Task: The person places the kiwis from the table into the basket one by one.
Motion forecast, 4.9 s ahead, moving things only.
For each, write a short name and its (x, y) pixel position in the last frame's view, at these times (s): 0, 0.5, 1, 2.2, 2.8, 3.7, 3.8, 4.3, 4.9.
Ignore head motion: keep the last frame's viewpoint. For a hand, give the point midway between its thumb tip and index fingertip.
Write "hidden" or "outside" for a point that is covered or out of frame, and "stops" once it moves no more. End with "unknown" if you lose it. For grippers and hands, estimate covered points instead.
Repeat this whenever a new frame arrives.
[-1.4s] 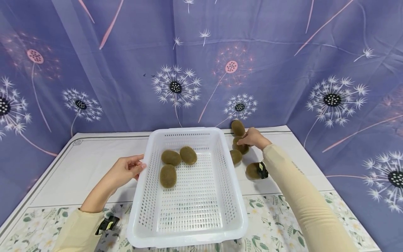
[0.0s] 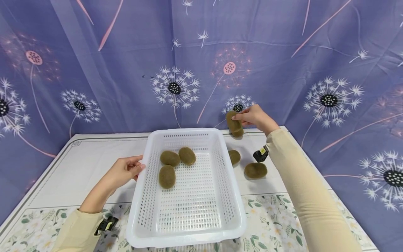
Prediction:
brown kiwi: (234, 122) (217, 117) (202, 122) (199, 147) (203, 153) stops
right hand: (237, 118) (221, 114) (206, 118) (202, 143) (204, 148) (206, 151) (206, 149) (204, 138) (227, 115)

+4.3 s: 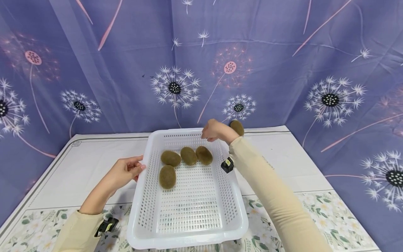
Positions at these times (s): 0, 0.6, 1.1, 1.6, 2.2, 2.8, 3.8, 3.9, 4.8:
brown kiwi: (237, 128) (237, 128) (237, 128) (237, 128) (236, 128) (236, 128) (240, 130) (240, 130) (235, 119)
right hand: (205, 138) (228, 114) (243, 115) (246, 123) (239, 128) (241, 129) (245, 130) (245, 130) (242, 118)

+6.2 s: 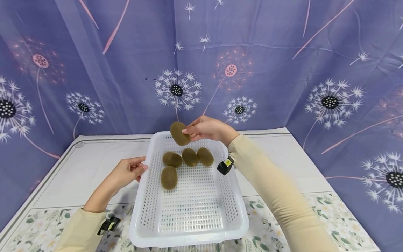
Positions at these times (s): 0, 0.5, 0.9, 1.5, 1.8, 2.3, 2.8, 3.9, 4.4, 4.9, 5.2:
brown kiwi: (180, 134) (180, 151) (184, 163) (185, 171) stops
right hand: (186, 132) (187, 149) (189, 162) (188, 164) (188, 164) (189, 168) (188, 152) (240, 126) (253, 143) (255, 160) (256, 164)

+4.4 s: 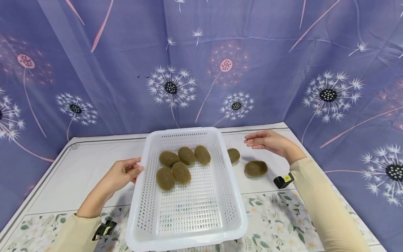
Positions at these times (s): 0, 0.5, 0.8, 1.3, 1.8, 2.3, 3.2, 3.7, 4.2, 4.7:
brown kiwi: (256, 169) (256, 169) (255, 168) (255, 168) (255, 166) (253, 156) (229, 134) (206, 133) (192, 143) (189, 154)
right hand: (251, 140) (253, 157) (254, 161) (256, 165) (257, 163) (255, 151) (232, 129) (209, 128) (193, 140) (195, 151)

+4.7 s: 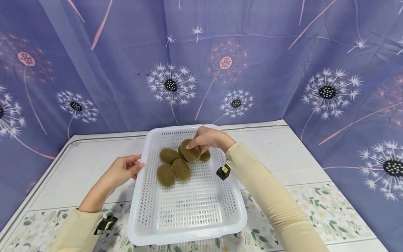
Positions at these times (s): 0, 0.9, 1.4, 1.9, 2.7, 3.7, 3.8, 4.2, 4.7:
brown kiwi: (190, 150) (198, 164) (200, 169) stops
right hand: (195, 148) (196, 160) (198, 163) (199, 163) (210, 135) (229, 146) (229, 147) (232, 151) (233, 150)

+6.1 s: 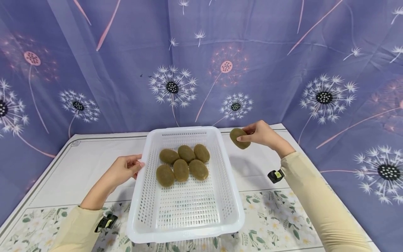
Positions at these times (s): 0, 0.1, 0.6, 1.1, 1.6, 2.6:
brown kiwi: (240, 138) (239, 136) (224, 131) (197, 139) (178, 156) (173, 198)
right hand: (241, 136) (241, 134) (225, 129) (197, 138) (178, 156) (177, 194)

